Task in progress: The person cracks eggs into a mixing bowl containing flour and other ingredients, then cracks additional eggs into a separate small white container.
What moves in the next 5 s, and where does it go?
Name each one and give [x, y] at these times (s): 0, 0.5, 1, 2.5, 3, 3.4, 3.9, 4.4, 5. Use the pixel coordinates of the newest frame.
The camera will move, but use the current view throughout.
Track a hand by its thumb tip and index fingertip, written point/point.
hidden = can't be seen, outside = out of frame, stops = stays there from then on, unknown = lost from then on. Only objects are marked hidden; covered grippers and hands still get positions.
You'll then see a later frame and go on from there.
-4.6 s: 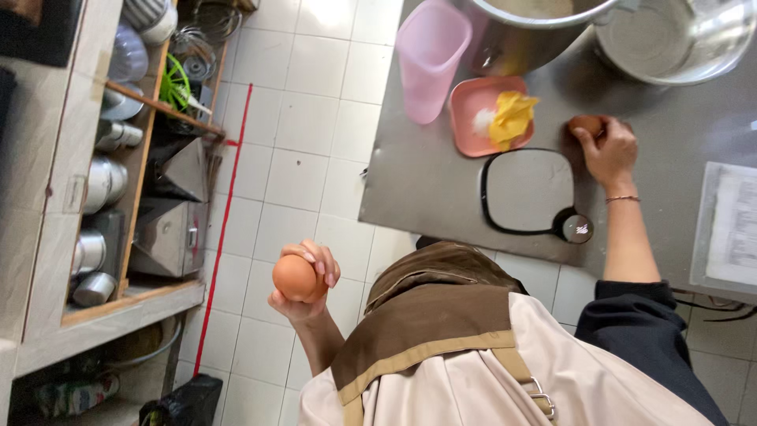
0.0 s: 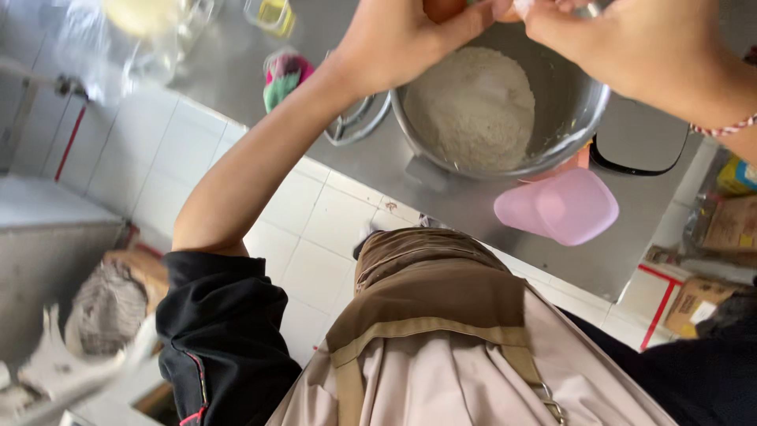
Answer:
brown egg: [509, 11] outside [545, 26] [512, 39] [494, 40] [497, 13] [503, 32] hidden hidden
brown egg: [442, 8] outside [510, 4] [468, 13] [459, 6] [451, 0] [468, 5] outside [462, 13]
left hand: [474, 16]/[490, 5] outside [516, 36]/[540, 1] [483, 44]/[524, 14] [475, 33]/[500, 21] [477, 23]/outside [503, 9]/outside outside outside
right hand: [531, 19]/[536, 7] outside [545, 51]/[562, 47] unknown

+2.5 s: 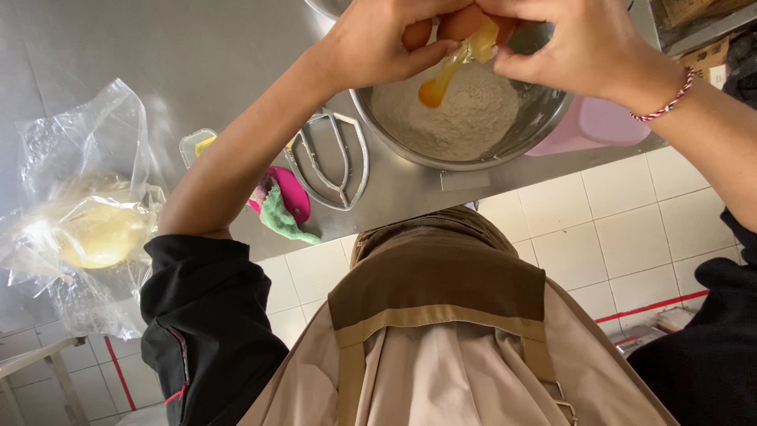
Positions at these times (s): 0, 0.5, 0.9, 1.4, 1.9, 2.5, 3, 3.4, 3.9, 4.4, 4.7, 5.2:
brown egg: [473, 24] [463, 39] [449, 16] [460, 24] hidden hidden hidden hidden hidden hidden hidden hidden
brown egg: [415, 33] [407, 36] [399, 38] [406, 26] [383, 16] [399, 35] [460, 84] [528, 142] [497, 62] [474, 16] [478, 16] [483, 22]
left hand: [446, 46]/outside [434, 45]/[455, 20] [436, 37]/[442, 7] [441, 4]/outside outside outside [382, 56]/[429, 19] [375, 51]/[393, 12] [472, 83]/[490, 39] [469, 32]/outside [474, 29]/outside [479, 33]/[478, 4]

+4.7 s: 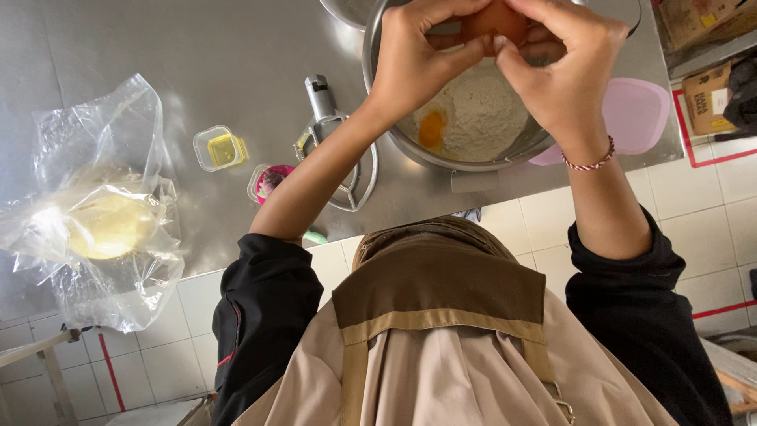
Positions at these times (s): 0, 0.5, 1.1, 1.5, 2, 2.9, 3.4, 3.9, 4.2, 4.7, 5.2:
brown egg: [493, 22] [493, 30] [540, 35] [536, 38] [488, 28] hidden hidden hidden hidden hidden hidden
large steel mixing bowl with flour: [471, 76] [471, 76] [471, 76] [471, 76] [471, 76] [471, 76] [471, 76] [471, 76] [471, 76] [479, 62] [447, 70]
left hand: [489, 35]/outside [493, 40]/[493, 13] [436, 50]/[473, 22] [454, 52]/[481, 36] [487, 42]/outside [398, 52]/[387, 15] [391, 44]/[371, 4] [386, 73]/[362, 29] [434, 145]/[427, 106] [379, 114]/[364, 105] [354, 125]/[353, 116]
right hand: [507, 35]/[509, 1] [510, 40]/[512, 10] [581, 42]/[559, 10] [560, 63]/[538, 27] [540, 23]/[520, 7] [600, 122]/[625, 111] [565, 135]/[590, 112] [587, 146]/[618, 122] [614, 159]/[662, 139] [641, 131]/[709, 102] [533, 75]/[568, 11]

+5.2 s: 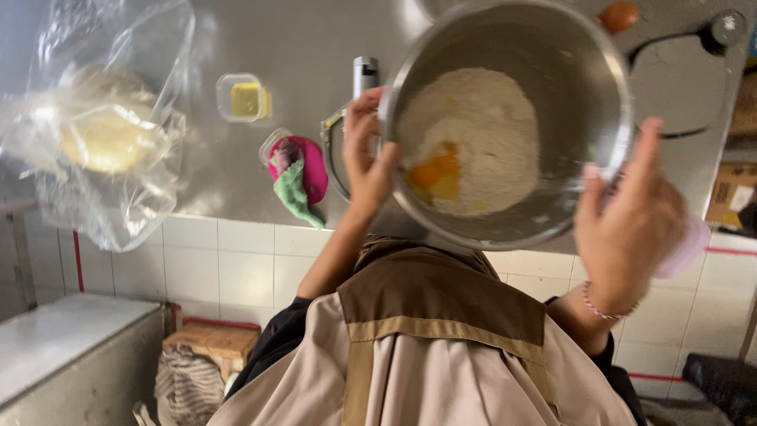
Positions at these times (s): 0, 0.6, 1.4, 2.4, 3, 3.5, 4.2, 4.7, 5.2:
large steel mixing bowl with flour: [506, 124] [434, 110] [444, 106] stops
small round white container: hidden hidden hidden outside outside outside [463, 401] [266, 296] [172, 208]
green cloth: [292, 183] [292, 183] [292, 183] [292, 183] [292, 183] [292, 183] [292, 183] [292, 183] [252, 157]
magenta oval lid: [305, 168] [305, 168] [305, 168] [305, 168] [305, 168] [305, 168] [305, 168] [305, 168] [269, 133]
left hand: [393, 145]/[395, 135] [341, 84]/[349, 69] [745, 398]/outside outside outside [754, 326]/[734, 312] [436, 417]/[434, 400] [248, 318]/[255, 311] [149, 228]/[159, 225]
right hand: [590, 168]/[655, 125] [534, 247]/[579, 209] outside outside outside outside [513, 308]/[490, 278] [323, 246]/[307, 212] [267, 184]/[241, 143]

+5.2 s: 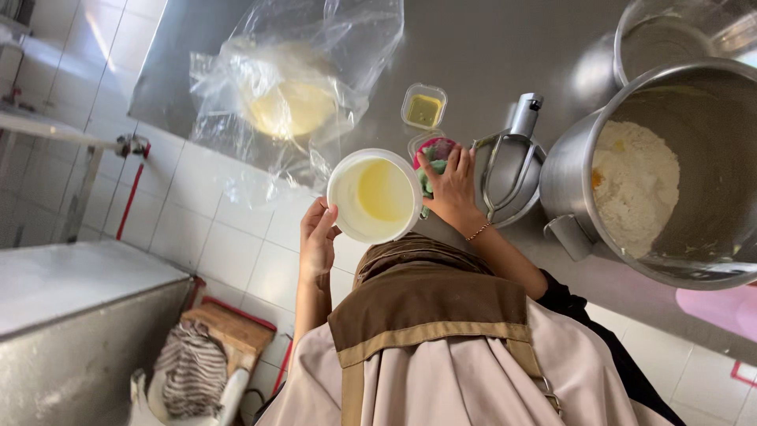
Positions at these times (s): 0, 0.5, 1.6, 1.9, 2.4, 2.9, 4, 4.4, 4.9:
small round white container: [374, 195] [366, 200] [423, 204] [450, 200] [470, 193] stops
green cloth: [431, 169] [385, 135] stops
magenta oval lid: [435, 151] [389, 119] [402, 129] stops
metal mixer paddle: [510, 168] [510, 168] [511, 155] [533, 104] [539, 97] stops
small clear tub of oil: [423, 108] [428, 91] [428, 78] stops
left hand: [331, 206]/[338, 206] [325, 198]/[337, 190] [391, 199]/[396, 193] [416, 197]/[418, 198] [428, 196]/[411, 176] [534, 259]/[516, 245] [524, 243]/[521, 234] [518, 235]/[516, 226] [503, 231]/[494, 217]
right hand: [417, 197]/[416, 154] [376, 154]/[385, 116] [479, 208]/[494, 203] [506, 177]/[508, 167] [581, 286]/[598, 284] outside outside [750, 127]/outside outside

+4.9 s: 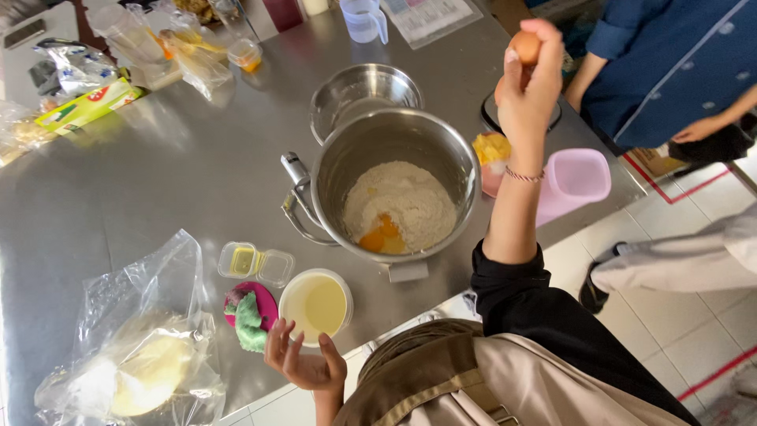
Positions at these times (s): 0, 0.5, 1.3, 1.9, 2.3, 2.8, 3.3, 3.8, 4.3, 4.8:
brown egg: [524, 47] [323, 293] [281, 294] [284, 286] [299, 285] [295, 293] [299, 290] [301, 289] [307, 293] [307, 298]
brown egg: hidden [352, 316] [322, 292] [333, 276] [332, 277] [345, 272] [331, 275] [336, 273] [340, 282] [343, 282]
left hand: [320, 332]/[296, 334] [290, 316]/[287, 281] [267, 318]/[268, 292] [273, 309]/[270, 285] [288, 308]/[286, 284] [286, 314]/[274, 292] [292, 310]/[271, 291] [290, 308]/[275, 286] [284, 298]/[297, 288] [294, 319]/[288, 298]
right hand: [510, 57]/[523, 33] [320, 320]/[303, 300] [281, 324]/[279, 292] [311, 291]/[312, 272] [310, 296]/[314, 272] [327, 293]/[335, 270] [320, 293]/[328, 270] [323, 288]/[328, 268] [301, 311]/[289, 294] [304, 307]/[300, 293]

